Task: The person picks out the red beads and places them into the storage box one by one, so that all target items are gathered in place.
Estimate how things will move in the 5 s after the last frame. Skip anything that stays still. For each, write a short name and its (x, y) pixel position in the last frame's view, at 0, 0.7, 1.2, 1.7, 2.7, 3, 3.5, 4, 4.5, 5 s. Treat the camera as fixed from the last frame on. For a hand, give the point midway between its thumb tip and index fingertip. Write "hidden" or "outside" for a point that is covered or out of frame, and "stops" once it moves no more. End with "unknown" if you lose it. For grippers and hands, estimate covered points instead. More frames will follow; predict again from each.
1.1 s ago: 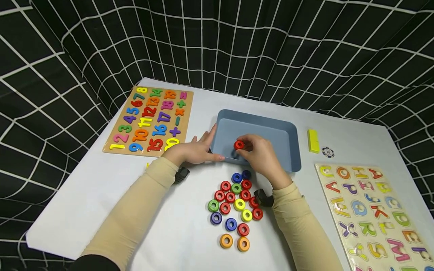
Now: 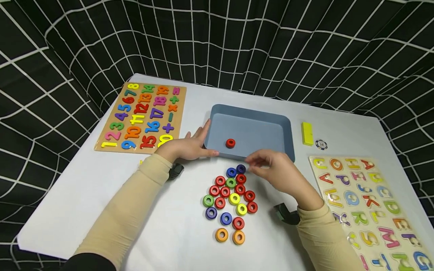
red ring bead: (250, 196) (248, 195) (254, 164) (247, 142) (239, 149) stops
red ring bead: (241, 178) (241, 178) (241, 178) (241, 178) (241, 178) (241, 178) (252, 161) (252, 145) (250, 150) (250, 150)
right hand: (252, 165) (255, 197) (259, 167) (254, 143) (248, 176) (247, 179) (255, 165) (258, 146) (259, 147) (246, 182)

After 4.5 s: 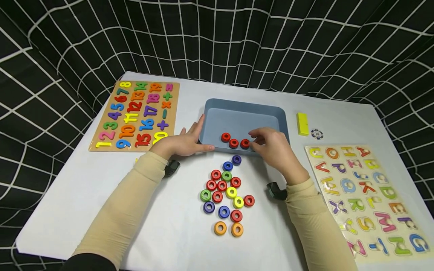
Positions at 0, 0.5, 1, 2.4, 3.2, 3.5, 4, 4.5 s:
red ring bead: (235, 182) (235, 182) (235, 182) (255, 143) stops
red ring bead: (249, 200) (249, 200) (249, 200) (249, 200) (249, 201) (250, 190) (268, 133) (263, 136)
right hand: (253, 140) (242, 176) (240, 183) (261, 138) (252, 202) (255, 189) (272, 133) (271, 132)

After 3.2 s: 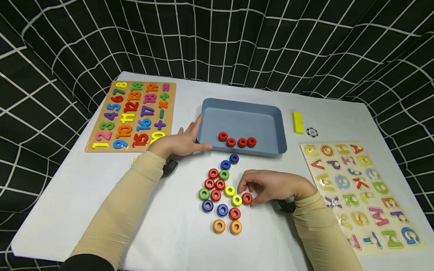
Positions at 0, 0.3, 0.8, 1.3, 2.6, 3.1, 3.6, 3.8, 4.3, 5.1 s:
red ring bead: (247, 199) (248, 187) (265, 131) (260, 135) stops
red ring bead: (235, 214) (235, 214) (235, 214) (235, 214) (233, 212) (252, 166) (243, 128) (231, 136) stops
right hand: (250, 200) (252, 187) (269, 132) (268, 131) (235, 214) (257, 169) (247, 129) (244, 129) (234, 139) (215, 175)

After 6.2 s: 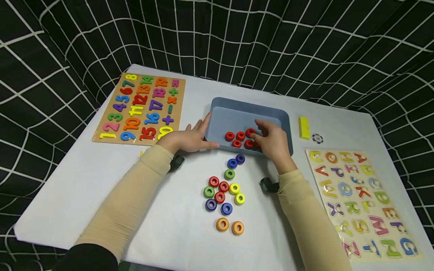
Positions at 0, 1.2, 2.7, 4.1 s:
red ring bead: (224, 187) (224, 186) (256, 129) (256, 129)
red ring bead: (214, 181) (214, 181) (214, 181) (235, 121)
right hand: (257, 128) (228, 186) (234, 150) (239, 121)

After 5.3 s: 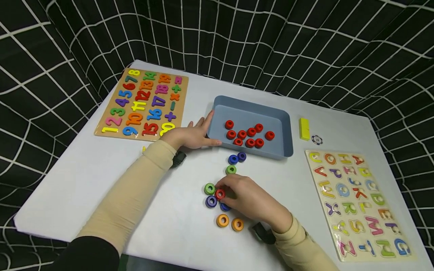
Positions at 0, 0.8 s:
red ring bead: (220, 194) (265, 146)
right hand: (222, 195) (263, 149)

